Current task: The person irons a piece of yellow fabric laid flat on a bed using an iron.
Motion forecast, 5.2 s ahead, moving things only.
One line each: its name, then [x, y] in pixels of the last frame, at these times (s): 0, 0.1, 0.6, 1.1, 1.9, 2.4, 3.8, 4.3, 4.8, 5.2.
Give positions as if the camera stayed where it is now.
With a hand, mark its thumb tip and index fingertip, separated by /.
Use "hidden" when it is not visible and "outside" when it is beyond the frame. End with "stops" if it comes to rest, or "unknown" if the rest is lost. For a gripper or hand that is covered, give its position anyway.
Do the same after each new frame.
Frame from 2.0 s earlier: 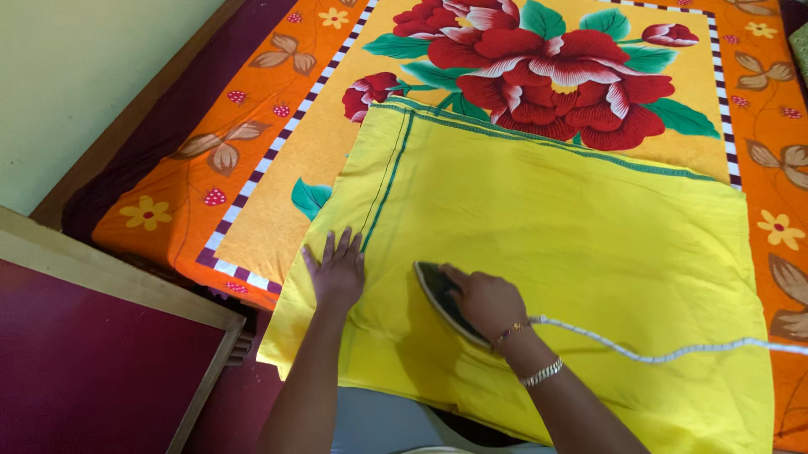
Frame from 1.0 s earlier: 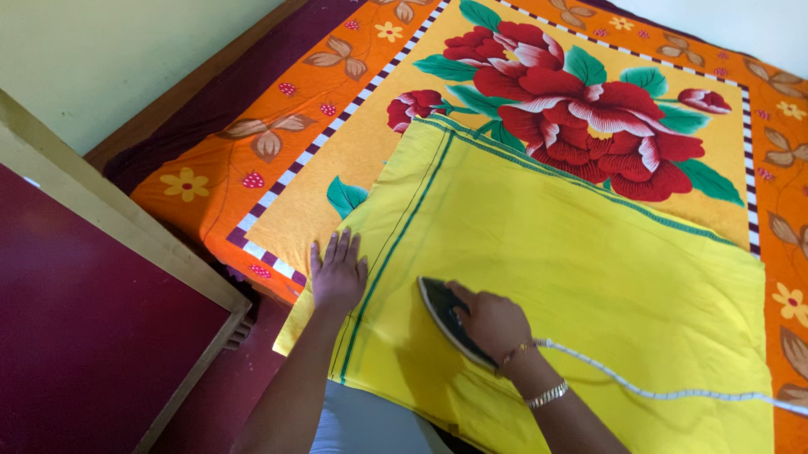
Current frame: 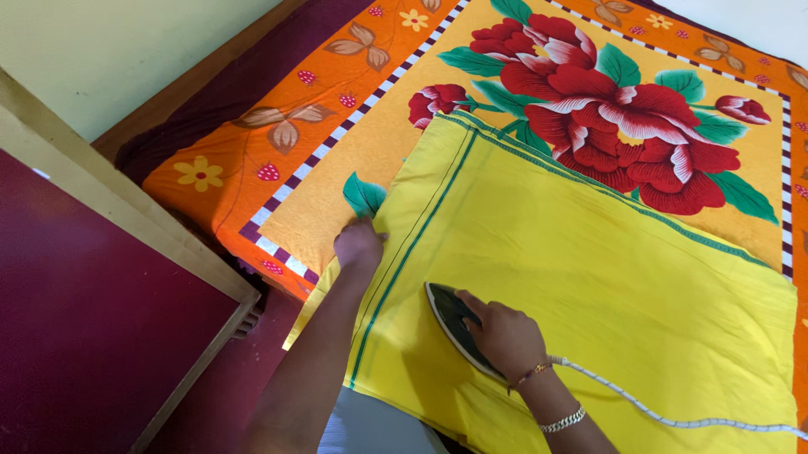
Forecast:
dark green electric iron with white cord: [465, 330] [464, 331] [473, 305] [453, 319] [422, 308] [390, 298] [423, 243] [465, 265] [506, 300] [545, 323]
left hand: [386, 235]/[366, 228] [384, 235]/[367, 229] [378, 227]/[364, 218] [343, 227]/[338, 214] [389, 325]/[320, 265] [382, 329]/[305, 277] [383, 332]/[306, 282] [411, 258]/[408, 223] [434, 249]/[425, 215] [444, 253]/[430, 215]
right hand: [466, 322]/[461, 292] [464, 324]/[460, 295] [470, 289]/[471, 261] [454, 307]/[451, 281] [426, 305]/[412, 279] [391, 294]/[377, 269] [420, 225]/[417, 201] [464, 246]/[463, 222] [511, 279]/[513, 254] [552, 302]/[555, 276]

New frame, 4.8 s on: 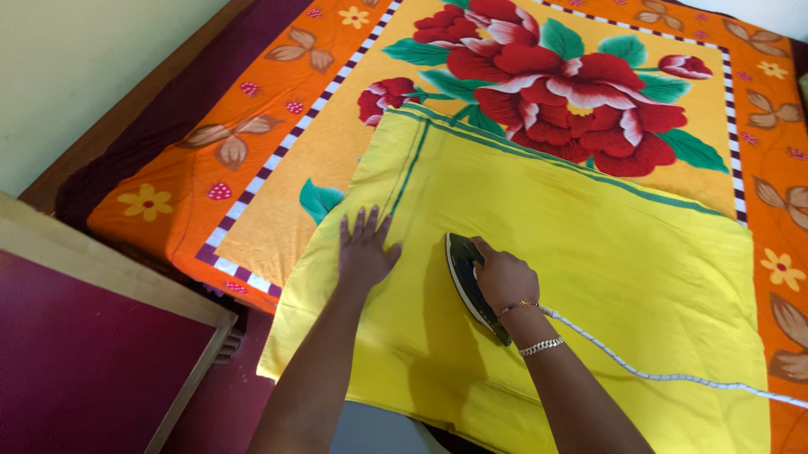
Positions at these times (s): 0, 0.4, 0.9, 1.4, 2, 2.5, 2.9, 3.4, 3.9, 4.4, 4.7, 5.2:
dark green electric iron with white cord: [475, 285] [515, 302] [563, 321] [621, 340] [691, 365] [741, 391] [805, 418] outside [801, 397] [782, 421] [755, 399] [736, 401]
left hand: [401, 246]/[388, 213] [412, 249]/[393, 213] [416, 249]/[397, 213] [416, 248]/[400, 212] [414, 251]/[399, 214] [412, 251]/[398, 215] [419, 246]/[400, 212] [626, 361]/[625, 299] [636, 369]/[633, 307] [636, 371]/[632, 311] [631, 375]/[627, 315] [531, 328]/[531, 274]
right hand: [475, 264]/[475, 240] [518, 280]/[519, 255] [567, 301]/[569, 274] [630, 321]/[634, 294] [701, 347]/[712, 324] [753, 370]/[769, 349] outside outside outside [790, 398]/[803, 375] [764, 376]/[777, 354] [742, 381]/[752, 356]

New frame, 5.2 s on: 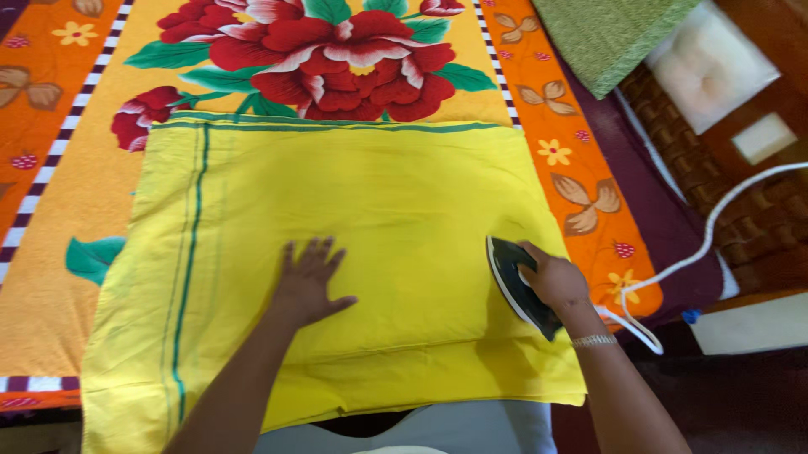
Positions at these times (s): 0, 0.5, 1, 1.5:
dark green electric iron with white cord: [521, 285] [510, 277] [495, 291] [487, 261]
left hand: [353, 301]/[339, 250] [327, 299]/[306, 250] stops
right hand: [519, 268]/[522, 245] [508, 259]/[520, 237] [491, 278]/[500, 256] [481, 245]/[493, 226]

